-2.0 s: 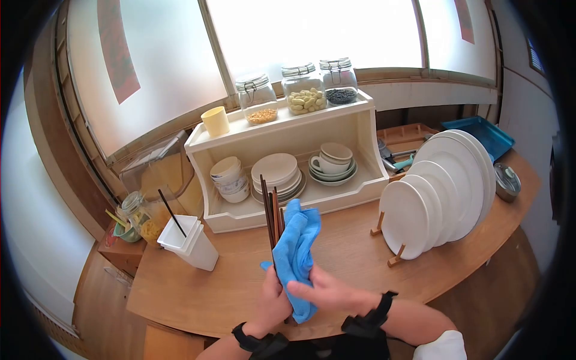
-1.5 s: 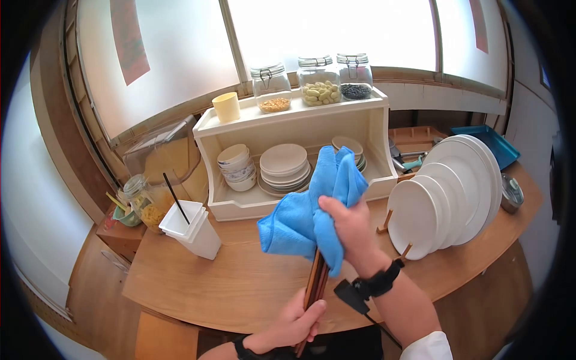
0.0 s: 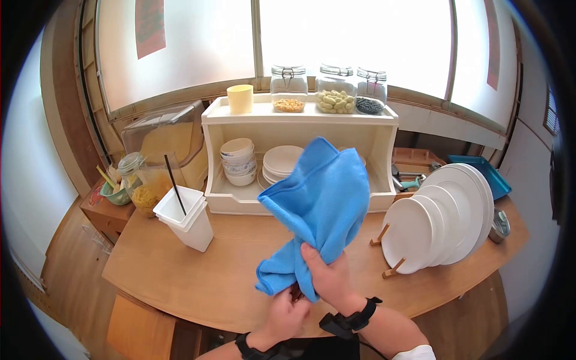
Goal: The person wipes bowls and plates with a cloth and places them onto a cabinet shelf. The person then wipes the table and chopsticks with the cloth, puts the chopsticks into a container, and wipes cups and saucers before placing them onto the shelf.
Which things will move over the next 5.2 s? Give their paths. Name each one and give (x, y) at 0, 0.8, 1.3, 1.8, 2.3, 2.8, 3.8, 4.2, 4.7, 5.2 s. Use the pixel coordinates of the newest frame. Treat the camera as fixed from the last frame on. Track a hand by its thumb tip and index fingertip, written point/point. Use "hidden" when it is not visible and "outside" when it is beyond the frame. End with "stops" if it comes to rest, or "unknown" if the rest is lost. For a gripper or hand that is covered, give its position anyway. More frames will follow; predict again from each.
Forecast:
blue cloth: (317, 211) (347, 202) (342, 252) (296, 259) outside (301, 321) (283, 329) (282, 329) (280, 325) (281, 324)
bundle of brown chopsticks: (296, 292) (319, 285) (338, 290) (194, 283) (111, 242) (136, 210) (148, 179) (158, 193) (172, 188) (172, 186)
left hand: (300, 292)/(308, 282) (297, 333)/(291, 343) (318, 337)/(315, 344) (215, 352)/(210, 351) (122, 296)/(117, 303) (93, 202)/(91, 201) (112, 147)/(112, 148) (133, 161)/(134, 161) (158, 162)/(160, 161) (149, 161)/(169, 140)
right hand: (303, 250)/(300, 247) (376, 179)/(349, 180) (344, 234)/(332, 232) (293, 297)/(274, 277) outside/(198, 355) (323, 319)/(313, 309) (335, 320)/(319, 307) stops

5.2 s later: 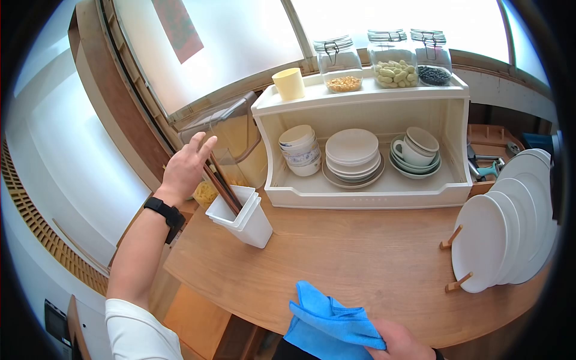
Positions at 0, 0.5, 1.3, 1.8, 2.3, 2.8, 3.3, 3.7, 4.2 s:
blue cloth: (331, 325) (331, 323) (340, 323) (415, 270) (385, 298) stops
small white bowl with striped rim: (421, 140) (421, 140) (421, 140) (421, 140) (421, 140) (419, 140) (424, 143) (426, 134) (352, 212)
white cup with handle: (414, 154) (414, 154) (414, 154) (414, 154) (414, 154) (413, 154) (416, 157) (416, 152) (334, 231)
light teal bowl: (413, 165) (413, 165) (413, 165) (413, 165) (413, 165) (409, 160) (411, 162) (412, 162) (324, 246)
stacked pale teal dishes: (413, 174) (413, 174) (413, 174) (413, 174) (413, 174) (420, 174) (425, 177) (425, 176) (338, 256)
left hand: (196, 162)/(212, 140) (208, 190)/(199, 179) (223, 207)/(230, 191) (249, 272)/(241, 240) (405, 178)/(390, 171) (404, 155)/(392, 156) (409, 161)/(388, 152) (409, 162)/(387, 149) (321, 246)/(316, 219)
right hand: (373, 342)/(364, 325) (372, 338)/(361, 323) (370, 338)/(364, 322) (415, 324)/(427, 298) (403, 258)/(408, 221) (428, 138)/(437, 143) (431, 139)/(432, 145) (428, 133)/(434, 143) (348, 219)/(368, 203)

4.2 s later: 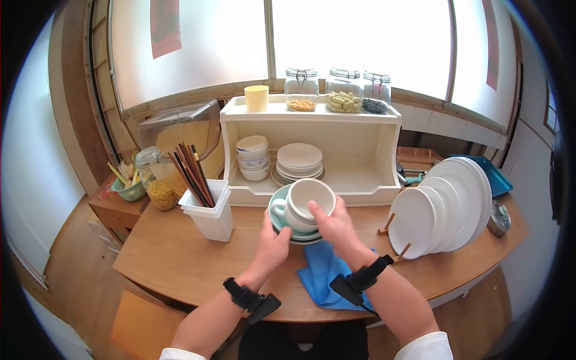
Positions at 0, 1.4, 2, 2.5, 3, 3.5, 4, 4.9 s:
blue cloth: (328, 277) (335, 272) (302, 244) (322, 294) (331, 293) (343, 279) (337, 280) (353, 287)
small white bowl with striped rim: (312, 198) (283, 221) (298, 217) (304, 237) (309, 257) (314, 277) (310, 282) (328, 295)
white cup with handle: (297, 215) (277, 229) stops
light teal bowl: (293, 223) (274, 230) stops
stacked pale teal dishes: (300, 238) (279, 249) stops
left hand: (287, 227)/(280, 206) (264, 215)/(266, 211) (318, 263)/(306, 227) (325, 318)/(319, 298) (330, 333)/(316, 309) (325, 329)/(321, 303) (324, 328)/(324, 316) (337, 340)/(338, 331)
right hand: (312, 200)/(322, 193) (353, 290)/(353, 270) (327, 251)/(331, 212) (340, 289)/(334, 258) (334, 296)/(336, 271) (334, 293)/(338, 269) (327, 289)/(336, 271) (332, 303)/(357, 271)

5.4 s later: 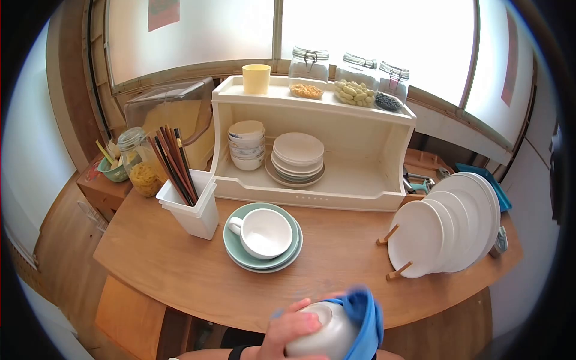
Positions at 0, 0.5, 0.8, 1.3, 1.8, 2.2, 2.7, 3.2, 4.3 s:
blue cloth: (362, 322) (348, 319) (347, 305) (340, 307) (348, 347) (365, 339) (362, 334) (356, 330) (393, 291)
small white bowl with striped rim: (322, 331) (315, 326) (298, 298) (316, 302) (348, 304) (350, 275) (351, 259) stops
white cup with handle: (265, 233) (265, 233) (265, 233) (265, 233) (265, 233) (265, 233) (265, 233) (266, 233) (296, 291)
left hand: outside/(320, 356) (316, 344)/(313, 328) (289, 295)/(285, 270) (316, 317)/(302, 290) (331, 314)/(328, 282) (344, 259)/(344, 252) (347, 245)/(342, 239) (252, 224)/(252, 209) (277, 291)/(286, 266)
right hand: (328, 324)/(345, 297) (315, 320)/(328, 293) (361, 317)/(366, 283) (331, 323)/(332, 311) (352, 351)/(335, 340) (381, 349)/(372, 334) (375, 344)/(366, 329) (373, 341)/(364, 324) (375, 331)/(385, 300)

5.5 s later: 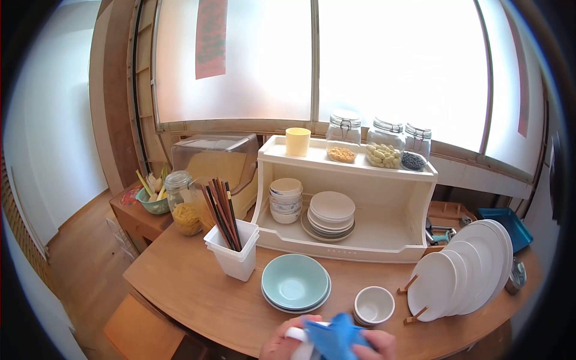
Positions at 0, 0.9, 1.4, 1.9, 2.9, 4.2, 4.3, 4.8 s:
blue cloth: (337, 338) (335, 343) (334, 346) hidden (378, 334) (362, 333) (357, 337) (375, 342)
white cup with handle: (304, 346) hidden hidden hidden (348, 359) outside (326, 359) (318, 348)

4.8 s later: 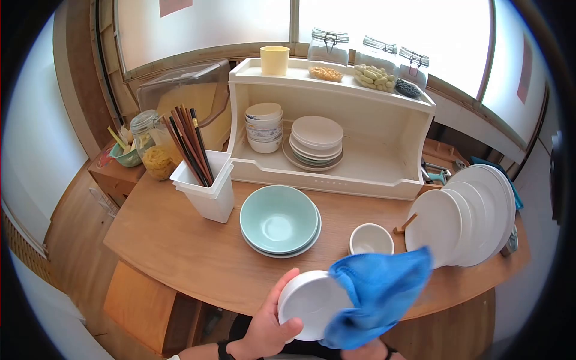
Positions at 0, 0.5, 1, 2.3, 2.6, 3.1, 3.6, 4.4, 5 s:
blue cloth: (376, 295) (299, 331) (357, 313) (321, 344) (357, 320) (344, 319) (340, 320) (349, 325) (365, 304)
white cup with handle: (311, 305) (314, 301) (318, 320) (300, 330) (222, 279) (203, 249) stops
light teal bowl: (279, 219) (279, 219) (279, 219) (279, 219) (279, 219) (279, 219) (279, 219) (278, 219) (304, 249)
left hand: (288, 318)/(286, 270) (307, 337)/(287, 294) (319, 352)/(297, 308) (295, 355)/(285, 311) (208, 282)/(206, 254) (187, 240)/(195, 241) (183, 234)/(181, 228) (256, 215)/(246, 203) (261, 251)/(257, 237)
right hand: outside/(330, 345) (319, 337)/(326, 318) (318, 332)/(300, 312) outside/(301, 350) (341, 345)/(336, 327) (334, 344)/(328, 324) (340, 340)/(329, 329) (345, 345)/(340, 337) (352, 324)/(357, 298)

